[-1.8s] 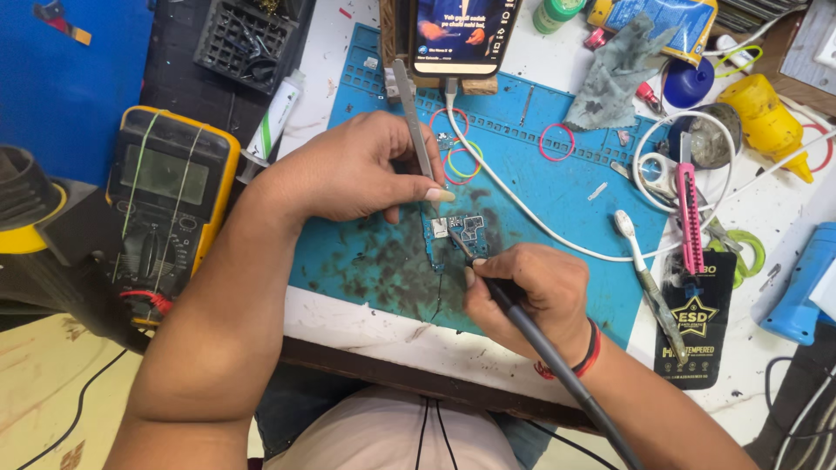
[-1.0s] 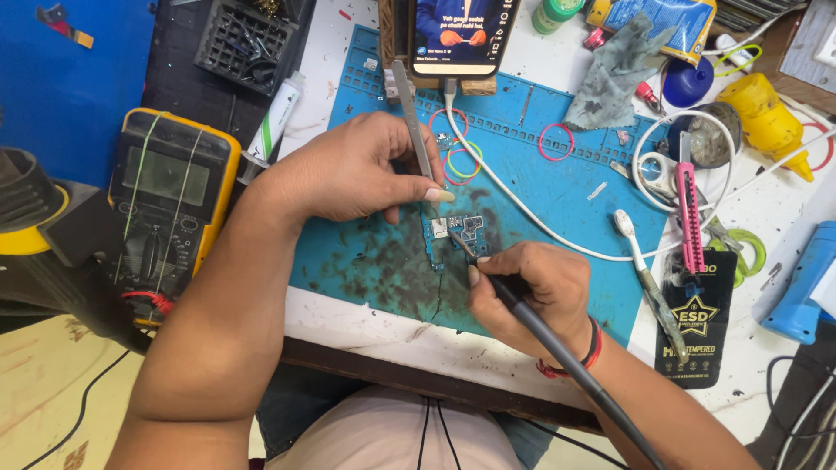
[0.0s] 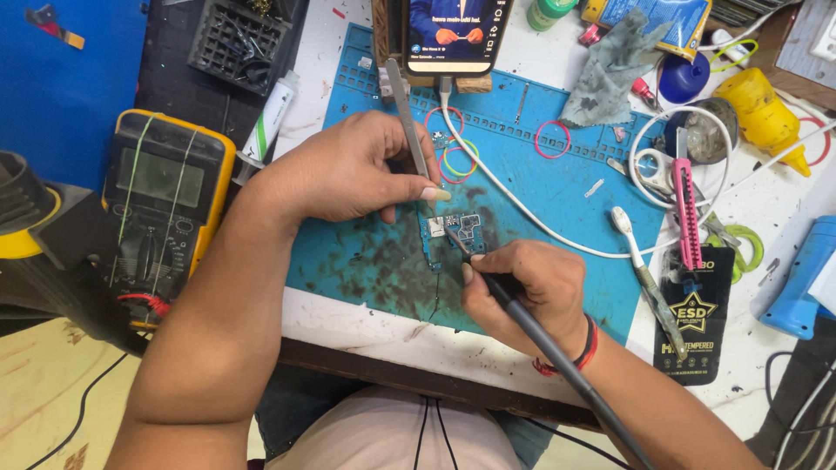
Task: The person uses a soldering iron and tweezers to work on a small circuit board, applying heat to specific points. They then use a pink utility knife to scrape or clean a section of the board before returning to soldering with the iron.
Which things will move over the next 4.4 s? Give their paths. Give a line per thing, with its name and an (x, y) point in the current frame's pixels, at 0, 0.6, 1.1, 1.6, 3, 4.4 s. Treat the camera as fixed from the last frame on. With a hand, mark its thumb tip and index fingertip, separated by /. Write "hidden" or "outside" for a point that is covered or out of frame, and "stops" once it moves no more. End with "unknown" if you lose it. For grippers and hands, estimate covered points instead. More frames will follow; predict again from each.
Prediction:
black soldering iron: (533, 328) (529, 328) (531, 315) (537, 323) (512, 338) (505, 334)
right hand: (471, 270)/(484, 265) (470, 270)/(483, 266) (476, 256)/(486, 240) (471, 270)/(483, 263) (461, 275)/(472, 270) (457, 271)/(466, 260)

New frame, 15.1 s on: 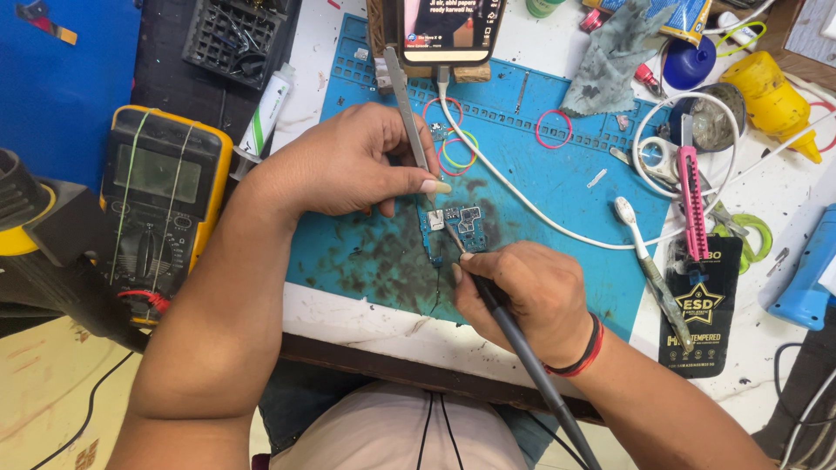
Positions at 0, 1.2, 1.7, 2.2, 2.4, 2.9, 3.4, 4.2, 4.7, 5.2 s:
black soldering iron: (515, 333) (514, 333) (514, 335) (516, 336) (516, 336) (517, 336) (518, 337) (517, 334) (516, 334) (552, 327)
right hand: (461, 272)/(473, 265) (458, 273)/(473, 267) (460, 275)/(472, 268) (461, 275)/(472, 268) (461, 276)/(473, 269) (459, 276)/(474, 270) (459, 275)/(474, 269) (460, 274)/(474, 268) (459, 272)/(470, 265) (495, 252)/(512, 250)

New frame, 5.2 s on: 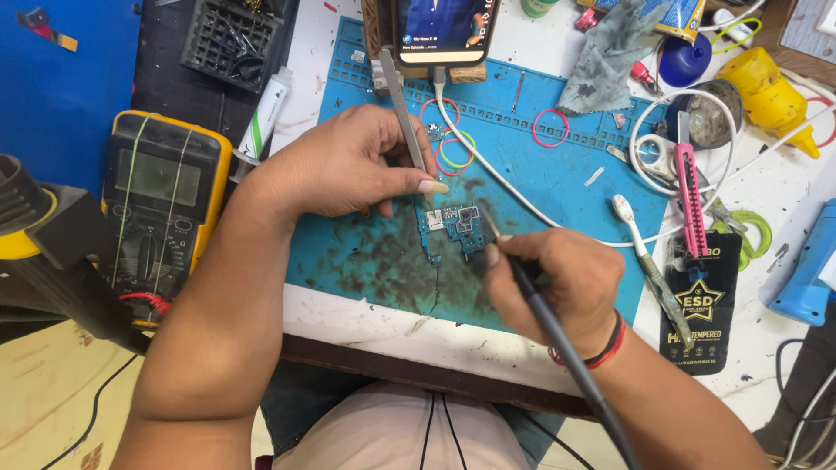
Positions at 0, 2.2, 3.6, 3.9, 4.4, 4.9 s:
metal tweezers: (405, 124) (324, 441) (543, 257) (541, 262) stops
left hand: (433, 185)/(438, 176) (377, 445)/(377, 421) (423, 228)/(425, 198) (422, 227)/(420, 202) (424, 226)/(418, 216) (422, 226)/(417, 217)
right hand: (493, 250)/(510, 247) (233, 25)/(240, 13) (480, 244)/(485, 228) (478, 248)/(482, 230) (475, 249)/(475, 232) (475, 251)/(476, 234)

